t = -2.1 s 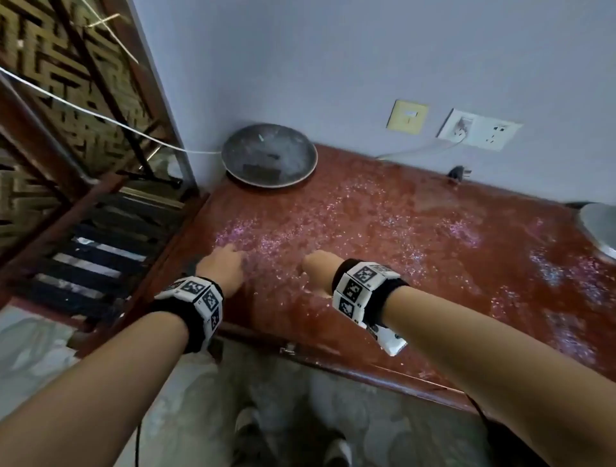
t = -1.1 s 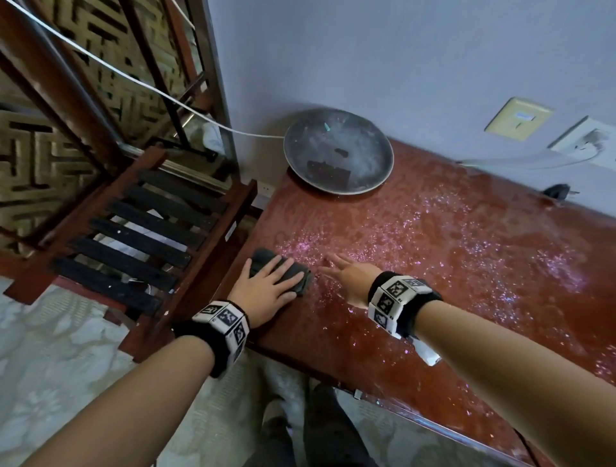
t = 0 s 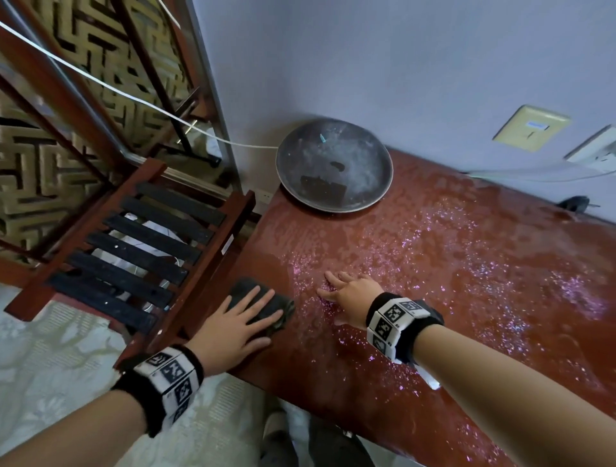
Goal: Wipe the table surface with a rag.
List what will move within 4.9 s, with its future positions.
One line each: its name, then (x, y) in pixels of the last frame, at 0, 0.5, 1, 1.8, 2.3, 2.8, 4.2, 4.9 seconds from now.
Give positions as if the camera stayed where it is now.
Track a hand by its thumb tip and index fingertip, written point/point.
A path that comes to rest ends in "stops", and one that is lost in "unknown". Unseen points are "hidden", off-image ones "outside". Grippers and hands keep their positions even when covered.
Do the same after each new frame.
dark gray rag: (261, 303) (271, 291) (272, 267) (298, 221) (300, 222) (290, 208) (294, 212) (328, 199)
round metal tray: (334, 166) (334, 166) (334, 166) (334, 166) (334, 166) (334, 166) (337, 172) (431, 204)
left hand: (270, 328)/(269, 322) (279, 314)/(278, 308) (291, 289)/(293, 271) (293, 240)/(303, 222) (307, 245)/(305, 223) (300, 230)/(295, 210) (299, 227)/(300, 208) (331, 220)/(331, 200)
right hand: (334, 320)/(314, 284) (342, 328)/(323, 271) (342, 327)/(323, 272) (347, 296)/(327, 251) (354, 289)/(338, 239) (354, 289)/(339, 239) (382, 192)/(385, 177) (488, 238)/(494, 215)

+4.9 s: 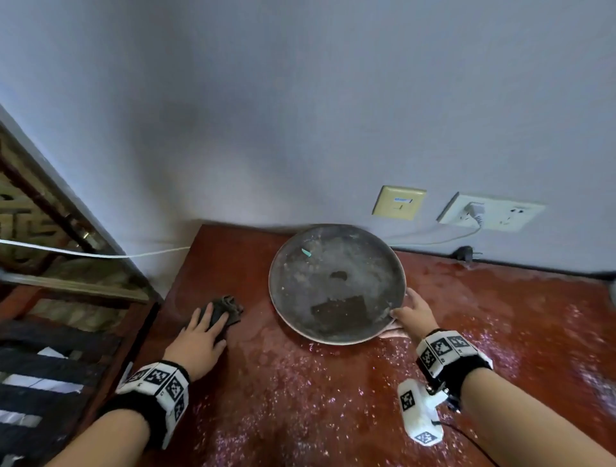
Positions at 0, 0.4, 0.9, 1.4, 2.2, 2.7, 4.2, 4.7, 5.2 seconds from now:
dark gray rag: (220, 312) (242, 305) (244, 305) (222, 320) (213, 267) (188, 285) (230, 251) (247, 265) (285, 250)
round metal tray: (337, 284) (401, 303) (409, 317) (400, 301) stops
left hand: (226, 337)/(227, 310) (244, 331)/(248, 302) (239, 329)/(249, 301) (193, 341)/(176, 292) (205, 337)/(192, 286) (196, 343)/(201, 291) (194, 344)/(213, 298) stops
right hand: (392, 319)/(392, 291) (461, 351)/(460, 320) (469, 350)/(471, 348) (240, 328)/(209, 326) (228, 269)/(200, 261) (210, 293)/(182, 287) (250, 259)/(228, 246) (267, 271)/(245, 258) (289, 263)/(280, 244)

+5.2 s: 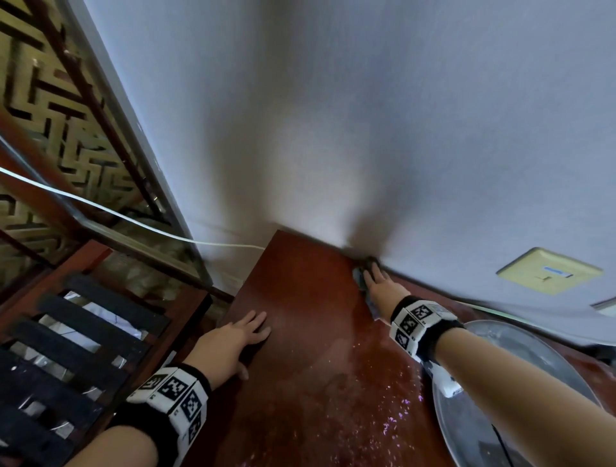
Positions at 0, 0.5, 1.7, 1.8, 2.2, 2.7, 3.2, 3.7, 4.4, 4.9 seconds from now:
dark gray rag: (366, 284) (394, 279) (245, 334) (230, 357) (231, 360) (286, 386) (375, 279) (377, 310) (363, 323) (348, 343)
left hand: (243, 374)/(273, 320) (241, 374)/(273, 320) (210, 418)/(237, 356) (205, 423)/(229, 362) (205, 434)/(224, 368) (252, 400)/(255, 325) (267, 396)/(277, 325) (268, 395)/(276, 324) (268, 395)/(274, 329) (266, 402)/(272, 346)
right hand: (368, 303)/(360, 274) (396, 304)/(390, 280) (267, 357)/(242, 332) (257, 379)/(224, 358) (255, 383)/(222, 361) (323, 414)/(281, 385) (388, 293)/(373, 274) (399, 326)/(379, 312) (373, 337)/(357, 318) (368, 371)/(348, 349)

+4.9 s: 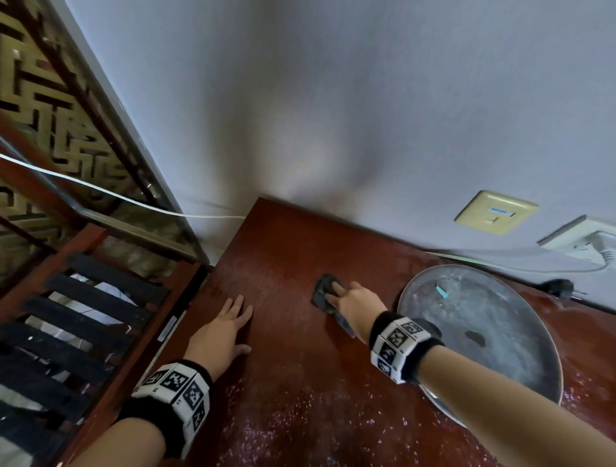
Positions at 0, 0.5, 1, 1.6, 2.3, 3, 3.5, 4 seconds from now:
dark gray rag: (328, 296) (309, 398) (316, 408) (316, 408) (316, 408) (316, 408) (306, 394) (295, 335)
round metal tray: (479, 344) (479, 344) (478, 348) (474, 350) (372, 300) (296, 267) stops
left hand: (252, 340)/(255, 295) (297, 323)/(290, 290) (434, 343)/(421, 280) (426, 355)/(418, 282) (332, 307)/(310, 243) (267, 288)/(237, 238) (235, 345)/(231, 300) (223, 425)/(227, 360)
right hand: (340, 311)/(324, 295) (352, 396)/(314, 365) (513, 386)/(560, 332) (513, 390)/(568, 345) (405, 327)/(453, 271) (327, 290)/(359, 236) outside/(326, 437) (307, 369)/(291, 334)

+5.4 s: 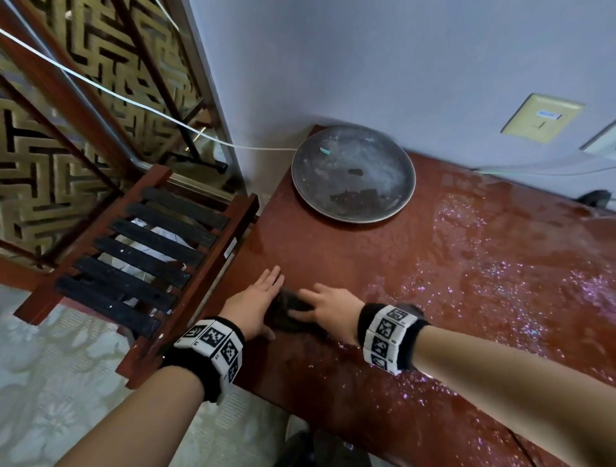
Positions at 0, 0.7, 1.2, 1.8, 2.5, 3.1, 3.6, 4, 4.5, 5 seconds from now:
dark gray rag: (289, 313) (324, 283) (379, 258) (341, 331) (304, 361) (371, 418) (366, 427) (354, 390) (398, 300) (435, 257)
left hand: (276, 332)/(285, 267) (285, 351)/(296, 276) (287, 353)/(300, 273) (285, 352)/(300, 274) (286, 349)/(301, 274) (328, 373)/(352, 294) (345, 370)/(369, 295) (344, 367)/(371, 294) (351, 350)/(375, 288) (391, 294)/(404, 236)
right hand: (316, 323)/(285, 309) (343, 314)/(318, 281) (395, 281)/(379, 250) (371, 340)/(337, 325) (338, 365)/(319, 370) (417, 428)/(383, 422) (412, 451)/(388, 441) (394, 407)/(367, 391) (436, 321)/(413, 288) (455, 279)/(448, 243)

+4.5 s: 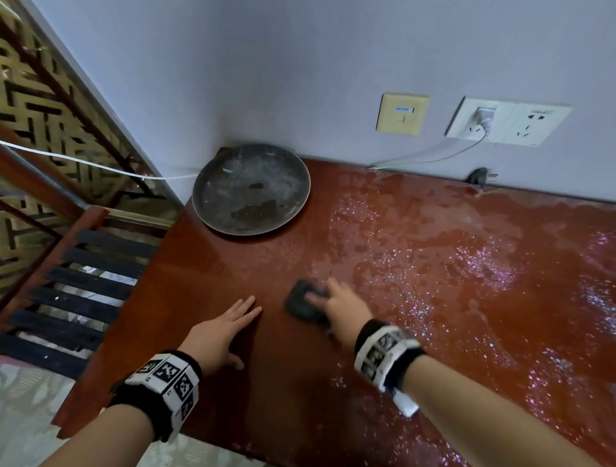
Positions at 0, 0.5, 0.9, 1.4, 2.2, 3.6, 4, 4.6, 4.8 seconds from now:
dark gray rag: (307, 302) (340, 249) (319, 269) (346, 215) (357, 189) (382, 177) (382, 183) (338, 175) (337, 165)
left hand: (246, 361)/(266, 295) (284, 298)/(294, 241) (312, 280)/(317, 224) (335, 256)/(328, 202) (338, 250)/(327, 196) stops
right hand: (327, 318)/(304, 289) (349, 274)/(341, 241) (338, 280)/(322, 263) (356, 234)/(343, 208) (368, 203)/(357, 186) (393, 188)/(381, 171) (391, 192)/(379, 179) (350, 178)/(338, 169) (349, 170)/(339, 162)

